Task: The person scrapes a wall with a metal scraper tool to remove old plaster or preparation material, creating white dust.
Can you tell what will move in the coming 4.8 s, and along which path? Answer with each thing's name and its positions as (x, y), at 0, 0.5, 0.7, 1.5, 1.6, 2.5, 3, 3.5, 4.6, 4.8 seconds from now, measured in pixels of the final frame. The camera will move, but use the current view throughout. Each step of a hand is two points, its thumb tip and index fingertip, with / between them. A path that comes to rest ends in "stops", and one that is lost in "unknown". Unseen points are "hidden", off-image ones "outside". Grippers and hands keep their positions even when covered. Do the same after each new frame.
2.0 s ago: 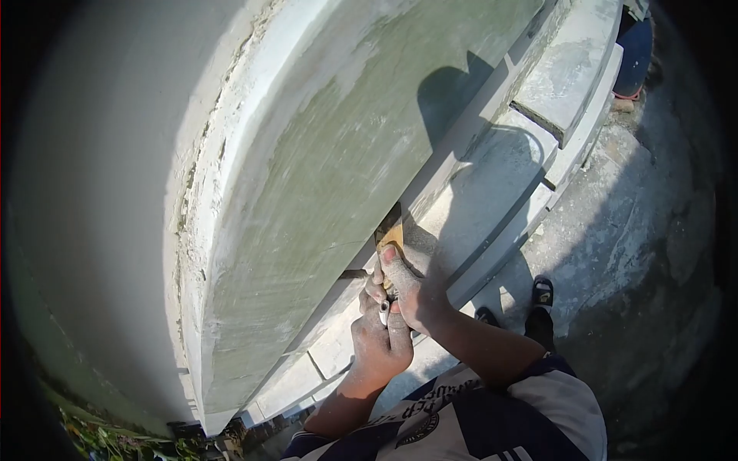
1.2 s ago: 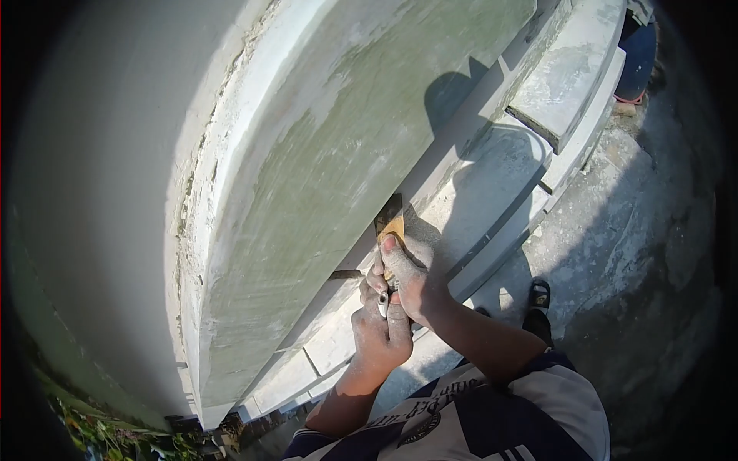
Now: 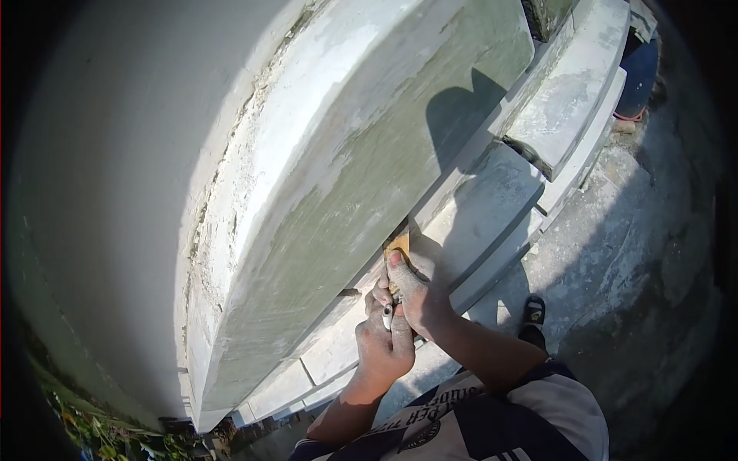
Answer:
metal scraper with yellow handle: (398, 243) (411, 218) (408, 216) (422, 211) (427, 198) (432, 188) (437, 180) (438, 194) (443, 169) (430, 197)
white-handled brush: (387, 316) (395, 293) (394, 292) (407, 287) (411, 274) (423, 269) (424, 261) (427, 275) (431, 249) (422, 279)
left hand: (399, 305)/(394, 292) (410, 289)/(406, 278) (411, 292)/(409, 280) (420, 274)/(416, 262) (422, 270)/(418, 258) (439, 263)/(430, 249) (441, 251)/(436, 241) (443, 256)/(434, 246) (447, 241)/(434, 215) (438, 263)/(429, 248)
right hand: (389, 246)/(384, 267) (401, 229)/(394, 254) (399, 228)/(393, 252) (413, 208)/(408, 235) (416, 201)/(411, 232) (429, 193)/(422, 225) (431, 181)/(426, 215) (436, 187)/(428, 218) (433, 175)/(431, 204) (423, 196)/(423, 224)

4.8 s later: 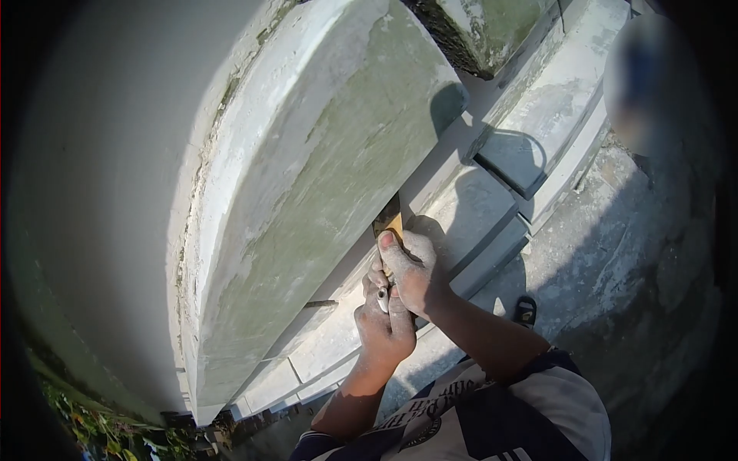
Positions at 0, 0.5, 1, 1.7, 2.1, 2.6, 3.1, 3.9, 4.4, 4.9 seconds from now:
metal scraper with yellow handle: (391, 224) (391, 220) (387, 198) (384, 219) (383, 235) (379, 215) (374, 222) (368, 230) (365, 248) (363, 238)
white-handled brush: (383, 300) (381, 296) (376, 279) (376, 298) (381, 308) (372, 296) (369, 295) (359, 308) stops
left hand: (398, 286)/(392, 269) (393, 286)/(385, 260) (394, 278)/(398, 267) (393, 281)/(384, 257) (394, 288)/(383, 264) (387, 285)/(385, 265) (390, 286)/(381, 258) (375, 299)/(371, 275) (370, 297)/(364, 272) (374, 293)/(371, 276)
right hand: (381, 225)/(382, 251) (381, 229)/(381, 257) (376, 214)/(382, 243) (372, 235)/(377, 255) (372, 239)/(374, 264) (365, 238)/(372, 257) (363, 234)/(371, 259) (355, 246)/(360, 273) (351, 251)/(358, 275) (353, 256)/(358, 279)

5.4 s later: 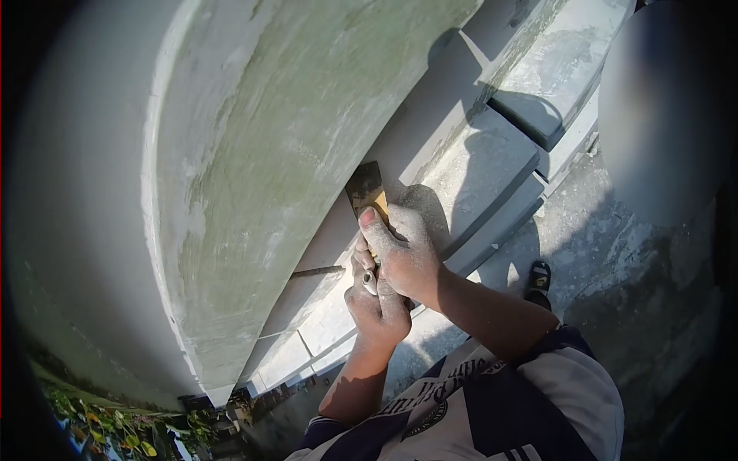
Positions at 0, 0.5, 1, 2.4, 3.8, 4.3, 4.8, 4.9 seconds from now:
metal scraper with yellow handle: (371, 201) (366, 166) (377, 171) (395, 132) (390, 129) (361, 124) (381, 156) (363, 147)
white-handled brush: (370, 282) (356, 261) (375, 266) (381, 236) (400, 237) (378, 232) (412, 251) (395, 249)
left hand: (381, 261)/(372, 232) (380, 262)/(375, 236) (392, 248)/(377, 215) (402, 227)/(398, 215) (422, 211)/(417, 195) (429, 228)/(420, 199) (454, 235)/(428, 213) (452, 237)/(422, 217)
right hand: (356, 215)/(366, 242) (352, 188)/(362, 219) (358, 174)/(369, 210) (379, 159)/(387, 190) (379, 171)/(384, 190) (369, 178)/(384, 191) (370, 184)/(394, 196) (366, 182)/(392, 200)

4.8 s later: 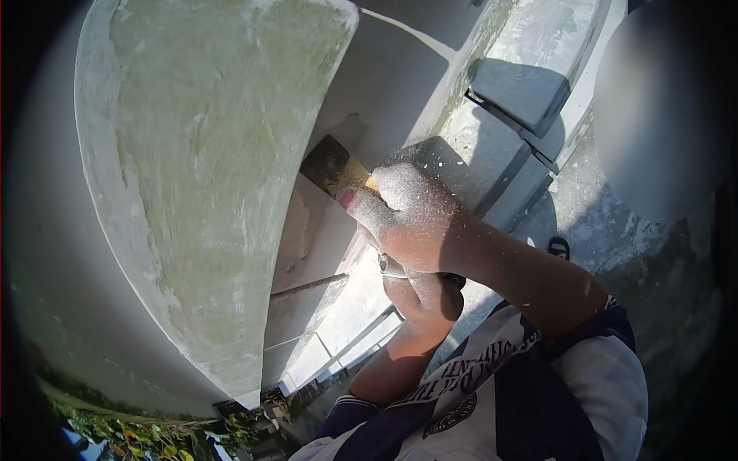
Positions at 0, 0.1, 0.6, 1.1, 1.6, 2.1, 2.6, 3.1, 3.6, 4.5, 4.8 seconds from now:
metal scraper with yellow handle: (348, 177) (330, 170) (345, 190) (337, 184) (336, 216) (339, 277) (319, 309) (312, 279) (322, 274) stops
white-handled brush: (391, 267) (376, 265) (382, 276) (358, 272) (355, 295) (350, 323) (338, 341) (324, 332) (321, 331) (329, 333) (332, 330)
left hand: (433, 248)/(404, 228) (434, 247)/(400, 231) (410, 261)/(414, 245) (379, 265)/(392, 258) (370, 293)/(364, 261) (354, 336)/(353, 310) (340, 351)/(342, 336) (330, 336)/(328, 318) (332, 327)/(322, 309) (341, 328)/(335, 308) (340, 328)/(343, 309)
right hand: (339, 209)/(367, 215) (334, 208)/(366, 219) (348, 215)/(365, 222) (327, 218)/(344, 240) (327, 240)/(343, 260) (343, 278)/(339, 291) (321, 313)/(320, 316) (306, 289)/(309, 298) (312, 282)/(315, 290) (311, 276)/(313, 287) (318, 268)/(320, 283)

